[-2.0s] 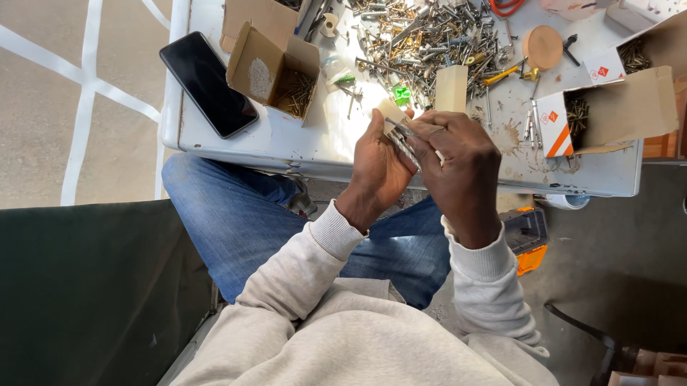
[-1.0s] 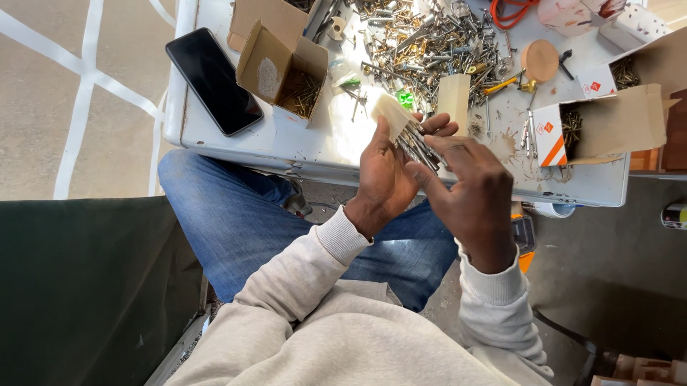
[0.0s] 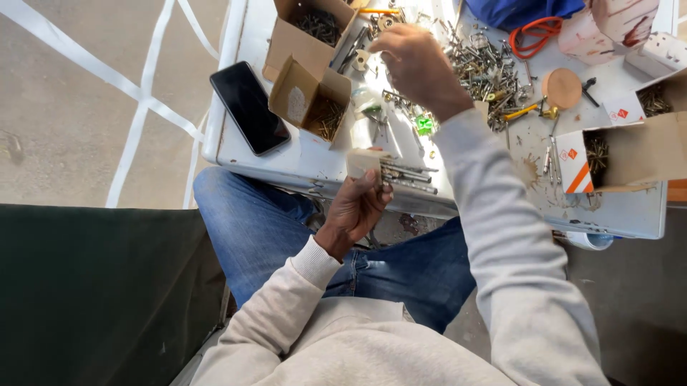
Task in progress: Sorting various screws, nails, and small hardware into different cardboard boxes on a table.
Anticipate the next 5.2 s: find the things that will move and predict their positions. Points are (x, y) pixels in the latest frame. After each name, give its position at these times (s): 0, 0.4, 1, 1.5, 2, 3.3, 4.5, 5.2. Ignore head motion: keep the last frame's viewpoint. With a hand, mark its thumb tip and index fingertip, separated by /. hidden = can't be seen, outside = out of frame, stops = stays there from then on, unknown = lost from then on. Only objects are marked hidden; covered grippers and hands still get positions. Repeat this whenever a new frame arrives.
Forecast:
translucent case base with drill bits: (375, 169) (360, 177) (361, 169) (367, 179) (378, 188) (408, 195) (383, 149) (391, 150)
translucent plastic case lid: (472, 129) (472, 129) (472, 129) (472, 129) (472, 129) (472, 129) (485, 125) (493, 106)
long dark drill bit: hidden (353, 61) (446, 92) (416, 173) hidden hidden hidden hidden
left hand: (374, 175)/(381, 157) (360, 186)/(368, 168) (364, 178)/(367, 163) (374, 188)/(378, 173) (384, 198)/(388, 182) (392, 184)/(417, 186) (412, 152)/(394, 148) (415, 156)/(400, 151)
right hand: (382, 50)/(370, 47) (369, 48)/(362, 46) (429, 104)/(451, 80) (400, 183)/(414, 170) (417, 188)/(421, 184) (439, 212)/(475, 179) (477, 145)/(503, 131) (482, 126)/(508, 114)

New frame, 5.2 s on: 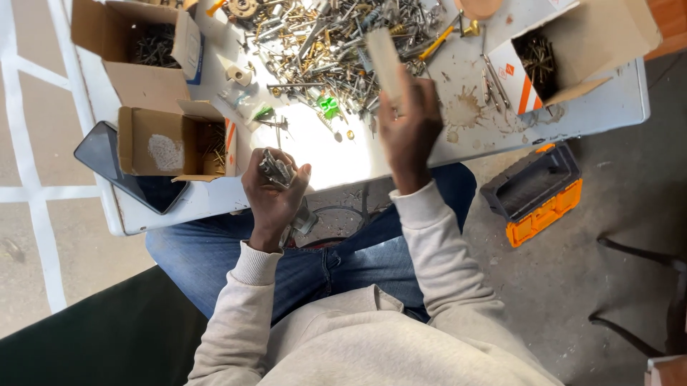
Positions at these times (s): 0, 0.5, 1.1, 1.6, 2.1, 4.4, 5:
translucent plastic case lid: (385, 64) (331, 96) (381, 125) (280, 157) (269, 170) hidden hidden
left hand: (307, 165)/(287, 168) (306, 162)/(287, 166) (316, 170)/(286, 153) (311, 179)/(288, 157) (309, 177)/(281, 152) unknown
right hand: (386, 89)/(404, 68) (343, 126)/(349, 98) (411, 120)/(431, 81) (263, 152)/(266, 117) (244, 165)/(250, 126) (375, 127)/(366, 129) (373, 129)/(367, 133)

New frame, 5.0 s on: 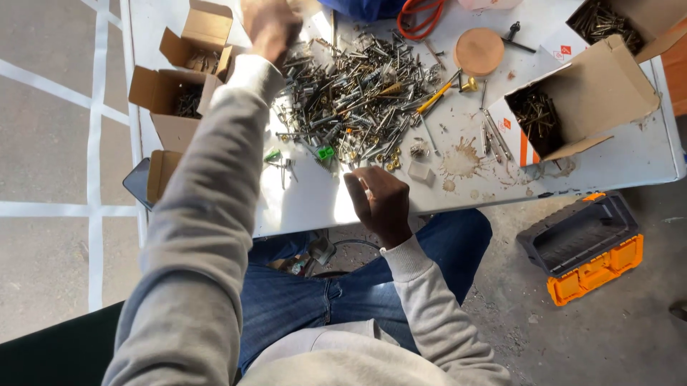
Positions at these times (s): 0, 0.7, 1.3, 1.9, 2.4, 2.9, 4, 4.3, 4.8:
left hand: (287, 20)/(290, 17) (337, 123)/(340, 111) (287, 119)/(292, 111) (288, 212)/(292, 204) stops
right hand: (349, 179)/(351, 181) (342, 189)/(357, 202) (339, 196)/(349, 194) (377, 134)/(370, 123) (367, 139)/(367, 130) (366, 141)/(366, 134) (377, 118)/(371, 116) (368, 121)/(372, 116) (356, 134)/(357, 137)

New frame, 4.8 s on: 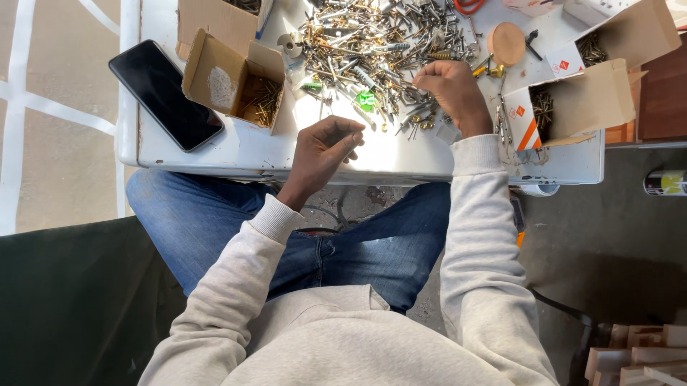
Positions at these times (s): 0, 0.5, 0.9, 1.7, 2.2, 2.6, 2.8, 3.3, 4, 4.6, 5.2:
handful of brass screws: hidden hidden hidden hidden hidden hidden hidden (455, 88) (342, 136) (338, 128) (333, 130)
left hand: (360, 136)/(363, 131) (361, 135)/(364, 130) (362, 136)/(364, 130) (362, 135)/(364, 130) (362, 137)/(365, 132) (362, 138)/(365, 133) (363, 137)/(366, 133) (367, 139)/(369, 134) (331, 109)/(352, 107) (313, 101)/(342, 104) (309, 98)/(348, 95)
right hand: (415, 82)/(414, 85) (408, 71)/(417, 73) (429, 59)/(429, 62) (405, 91)/(409, 84) (403, 90)/(406, 92) (405, 89)/(411, 93) (420, 78)/(425, 86) (455, 81)/(450, 86) (378, 88)/(380, 92) (406, 102)/(406, 99) (412, 90)/(411, 94)

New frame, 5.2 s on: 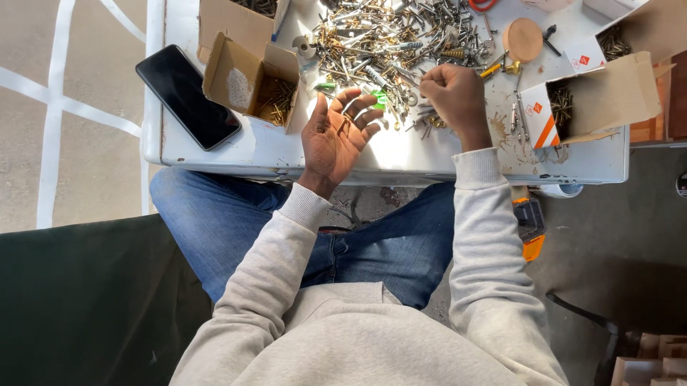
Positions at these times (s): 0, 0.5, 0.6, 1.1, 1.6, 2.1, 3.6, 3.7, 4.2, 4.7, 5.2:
left hand: (321, 94)/(359, 91) (319, 92)/(362, 78) (318, 91)/(362, 77) (317, 95)/(352, 80) (311, 96)/(349, 95) (314, 94)/(349, 100) (304, 94)/(344, 97) stops
right hand: (423, 86)/(422, 90) (393, 92)/(395, 92) (376, 99)/(376, 94) (411, 126)/(410, 119) (447, 132)/(447, 121) (434, 99)/(436, 90) (441, 86)/(443, 87) (447, 82)/(446, 82) (461, 68)/(457, 63) (413, 81)/(410, 81) (446, 63)/(440, 76)

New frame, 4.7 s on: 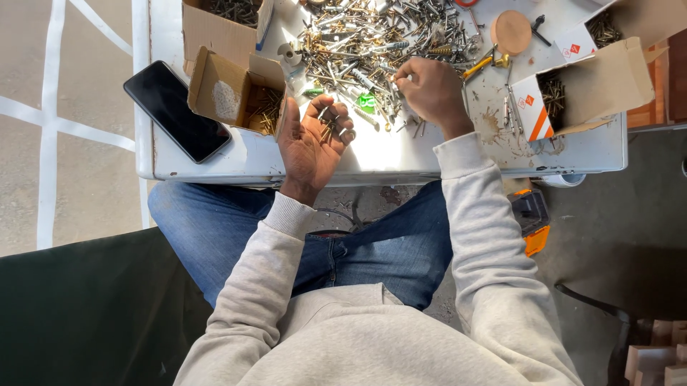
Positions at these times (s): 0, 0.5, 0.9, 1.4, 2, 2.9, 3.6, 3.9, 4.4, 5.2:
handful of brass screws: (328, 125) (327, 124) (333, 122) (315, 144) (313, 140) (309, 134) (315, 128) stops
left hand: (288, 101)/(328, 102) (288, 100)/(329, 99) (303, 97)/(338, 82) (300, 105)/(313, 134) (300, 105)/(308, 138) (294, 102)/(312, 123) (301, 102)/(328, 91) (300, 102)/(329, 93) (303, 103)/(330, 94) (295, 101)/(327, 88)
right hand: (400, 81)/(397, 81) (431, 62)/(426, 75) (337, 85)/(332, 77) (349, 94)/(355, 76) (356, 73)/(358, 64) (318, 71)/(317, 67) (333, 62)/(331, 57) (330, 65)/(335, 62) (323, 59)/(316, 56) (342, 57)/(341, 59)

